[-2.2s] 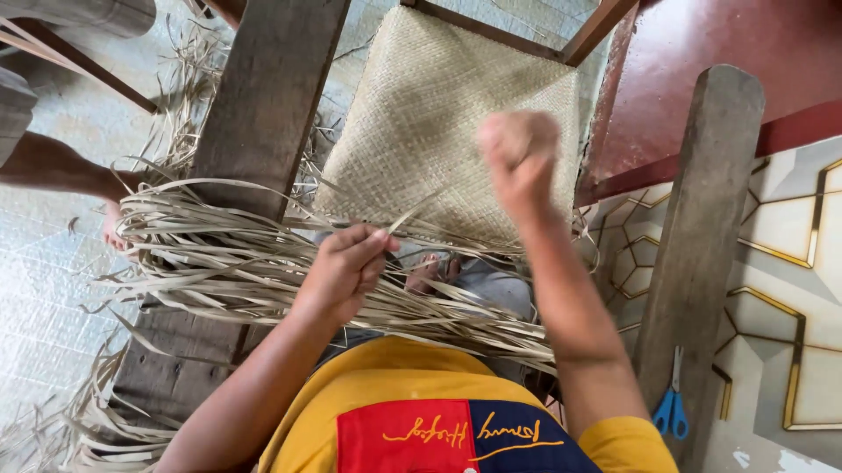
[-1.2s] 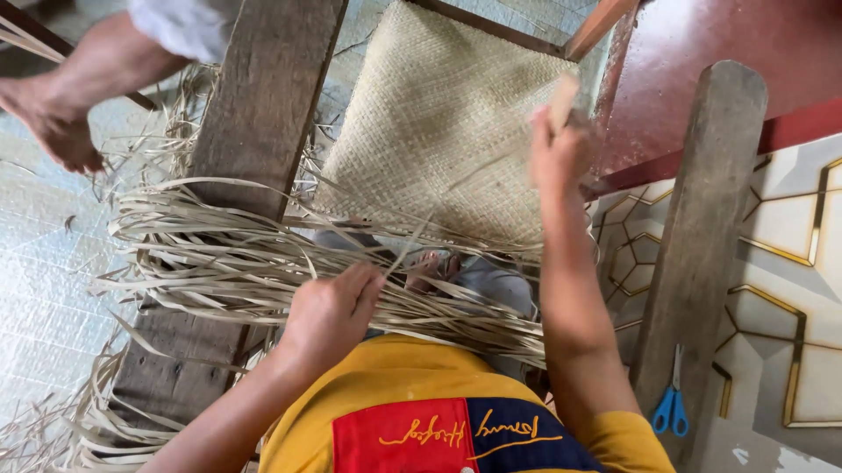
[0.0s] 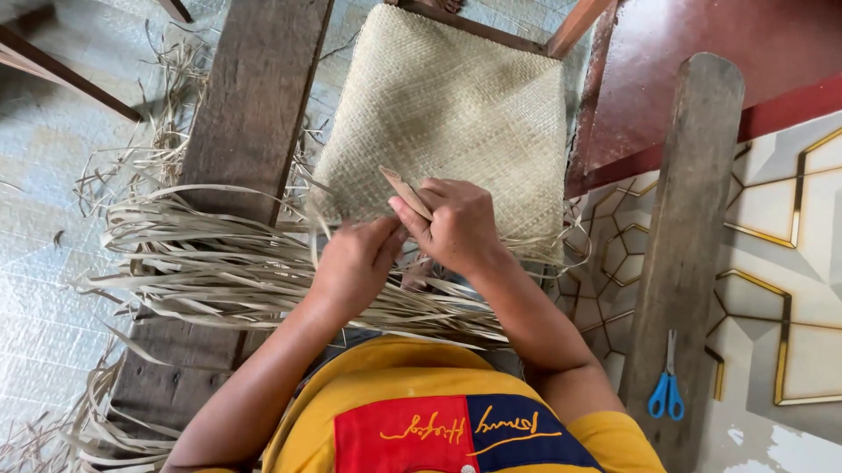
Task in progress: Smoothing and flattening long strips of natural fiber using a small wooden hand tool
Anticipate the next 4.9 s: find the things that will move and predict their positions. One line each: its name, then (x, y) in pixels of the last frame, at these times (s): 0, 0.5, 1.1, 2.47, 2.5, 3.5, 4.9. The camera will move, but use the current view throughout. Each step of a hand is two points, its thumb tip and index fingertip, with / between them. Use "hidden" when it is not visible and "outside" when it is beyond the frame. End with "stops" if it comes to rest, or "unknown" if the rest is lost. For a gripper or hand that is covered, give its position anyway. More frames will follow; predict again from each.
flat wooden hand tool: (408, 193) (534, 116) (449, 227) (545, 119) (557, 117) (694, 131) (490, 197)
long pale fiber strip: (399, 221) (400, 252) (420, 231) (455, 204) (434, 222) (382, 143) (387, 184)
left hand: (401, 234)/(400, 230) (343, 284)/(355, 291) (409, 229)/(420, 244) (367, 280)/(370, 280) (354, 282)/(361, 282) (84, 152)/(97, 167) (324, 208)/(320, 206)
right hand: (387, 202)/(419, 215) (524, 130)/(531, 148) (417, 214)/(420, 220) (525, 120)/(539, 135) (540, 121)/(551, 136) (658, 144)/(650, 143) (460, 195)/(483, 160)

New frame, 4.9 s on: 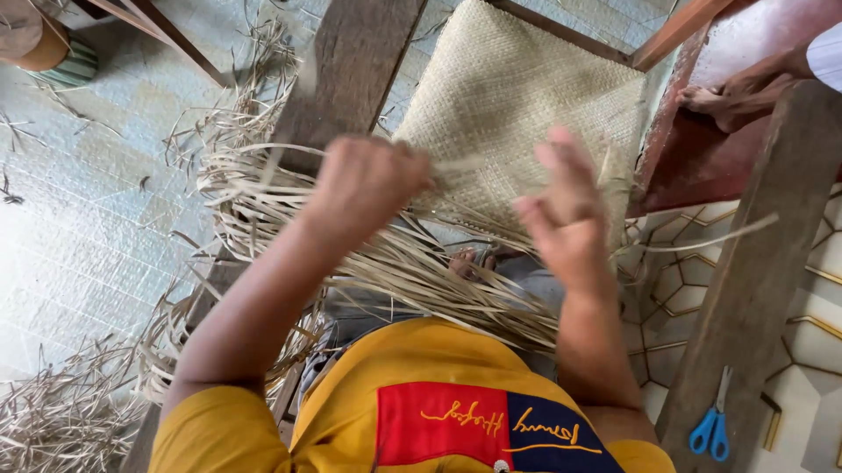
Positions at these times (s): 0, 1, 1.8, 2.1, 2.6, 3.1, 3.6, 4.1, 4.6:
flat wooden hand tool: (568, 191) (618, 192) (528, 197) (656, 151) (517, 190) (726, 117) (467, 181) (598, 135) (522, 255)
long pale fiber strip: (467, 166) (473, 180) (510, 181) (495, 184) (486, 202) (507, 118) (558, 174) (457, 200) (473, 223)
left hand: (401, 181)/(400, 178) (356, 173)/(356, 175) (508, 179)/(502, 178) (380, 209)/(382, 210) (476, 209)/(467, 205) (342, 172)/(348, 182) (453, 219)/(442, 228) (335, 259)/(320, 290) (457, 227)/(460, 251)
right hand: (537, 186)/(568, 153) (580, 196)/(585, 192) (517, 175)/(520, 166) (620, 134)/(619, 136) (479, 220)/(483, 201) (681, 133)/(689, 113) (453, 191)/(460, 192) (572, 143)/(581, 168) (494, 232)/(481, 216)

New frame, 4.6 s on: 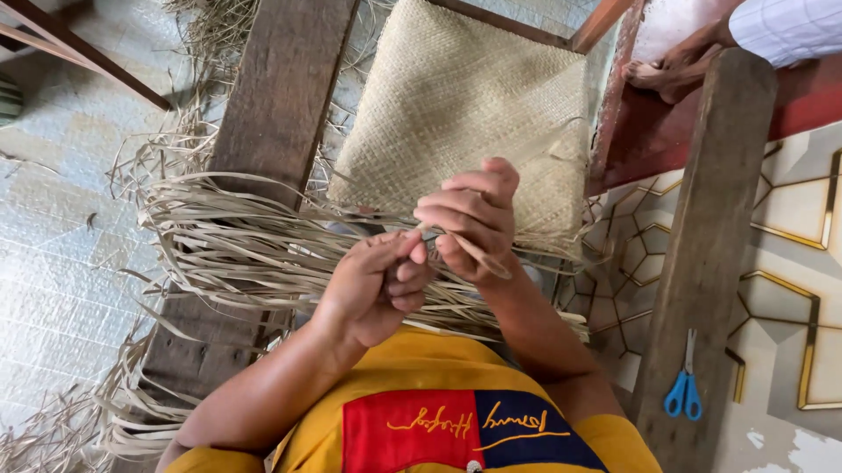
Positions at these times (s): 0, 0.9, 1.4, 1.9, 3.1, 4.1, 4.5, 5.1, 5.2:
flat wooden hand tool: (479, 255) (521, 147) (498, 141) (514, 146) (538, 127) (633, 217) (553, 222) (516, 168) (496, 177)
long pale fiber strip: (426, 229) (416, 206) (391, 231) (315, 241) (443, 229) (484, 138) (492, 215) (472, 200) (462, 191)
left hand: (412, 234)/(417, 259) (343, 270)/(337, 280) (308, 309)/(293, 348) (8, 359)/(4, 337) (358, 306)/(349, 317) (379, 53)/(388, 59) (485, 216)/(487, 205) (465, 204)/(468, 197) (454, 195)/(458, 188)
right hand: (447, 235)/(434, 221) (508, 145)/(495, 143) (485, 138)/(485, 160) (498, 150)/(511, 172) (529, 131)/(531, 154) (586, 187)/(591, 194) (497, 219)/(504, 220) (501, 182)/(510, 189) (498, 206)/(509, 193)

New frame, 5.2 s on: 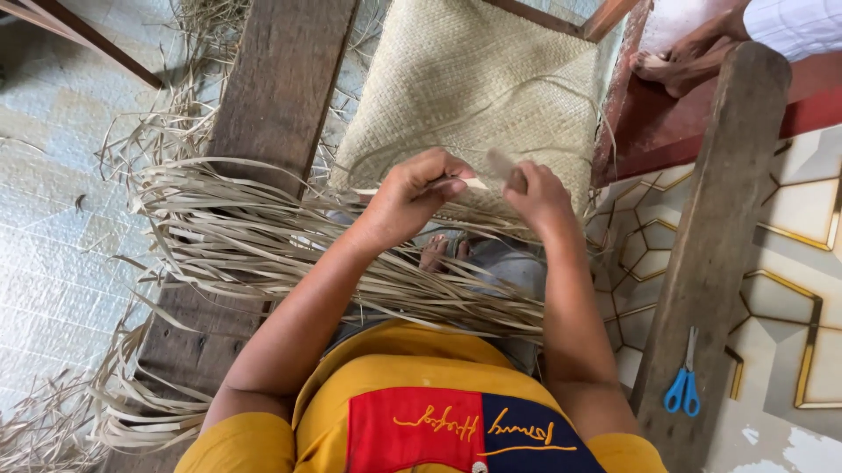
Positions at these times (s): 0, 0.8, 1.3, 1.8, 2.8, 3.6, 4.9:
long pale fiber strip: (474, 183) (474, 211) (468, 224) (469, 229) (477, 231) (477, 242) (475, 246)
left hand: (465, 187)/(470, 179) (473, 211)/(471, 198) (471, 226)/(472, 213) (472, 235)/(476, 218) (481, 239)/(481, 222) (480, 246)/(483, 230) (479, 255)/(482, 239)
right hand: (505, 197)/(516, 185) (480, 220)/(479, 207) (470, 230)/(469, 221) (473, 237)/(474, 231) (483, 243)/(484, 241) (483, 250)/(486, 248) (480, 249)/(479, 252)

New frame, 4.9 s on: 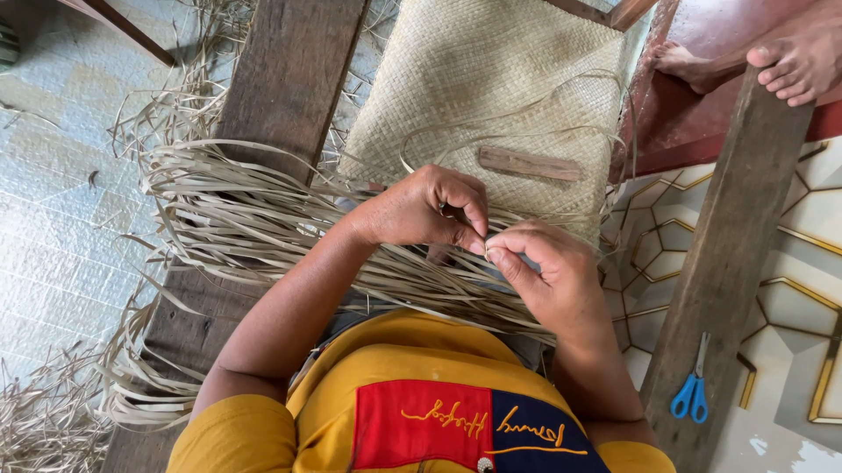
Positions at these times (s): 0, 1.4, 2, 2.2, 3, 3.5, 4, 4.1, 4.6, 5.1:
long pale fiber strip: (485, 244) (494, 215) (499, 198) (485, 195) (454, 161) (439, 167) (438, 159) (433, 159) (431, 168) (457, 164)
left hand: (490, 254)/(494, 237) (488, 212)/(493, 211) (487, 197)/(493, 178) (497, 207)/(485, 180) (482, 171)/(477, 158) (403, 111)/(414, 117) (341, 87)/(356, 90) (331, 87)/(346, 89) (412, 119)/(411, 127) (443, 200)/(434, 196)
right hand: (491, 248)/(489, 250) (500, 212)/(496, 211) (516, 195)/(527, 203) (508, 199)/(518, 205) (476, 197)/(483, 212) (462, 214)/(473, 228) (513, 214)/(518, 218) (553, 209)/(551, 209) (562, 179)/(572, 160) (488, 146)/(489, 145)

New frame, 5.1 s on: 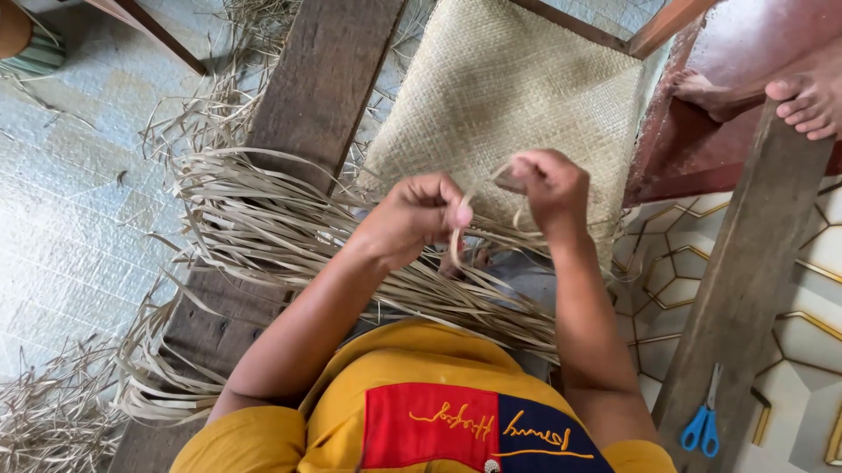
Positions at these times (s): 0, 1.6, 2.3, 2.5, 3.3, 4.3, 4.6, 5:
flat wooden hand tool: (516, 181) (516, 181) (516, 181) (516, 181) (457, 178) (519, 199) (517, 196) (523, 206)
long pale fiber strip: (484, 181) (384, 54) (405, 70) stops
long pale fiber strip: hidden hidden hidden hidden (405, 266) (460, 193) (477, 202) (488, 207)
left hand: (465, 215)/(457, 210) outside (261, 155)/(267, 125) (319, 193)/(339, 177) (378, 267)/(377, 270) (464, 207)/(465, 200) (464, 217)/(473, 201) (481, 213)/(482, 213)
right hand: (509, 164)/(510, 163) (678, 44)/(687, 44) (585, 119)/(610, 84) (502, 163)/(505, 160) (472, 197)/(475, 186) (489, 207)/(496, 200) (479, 203)/(487, 193) (479, 207)/(492, 201)

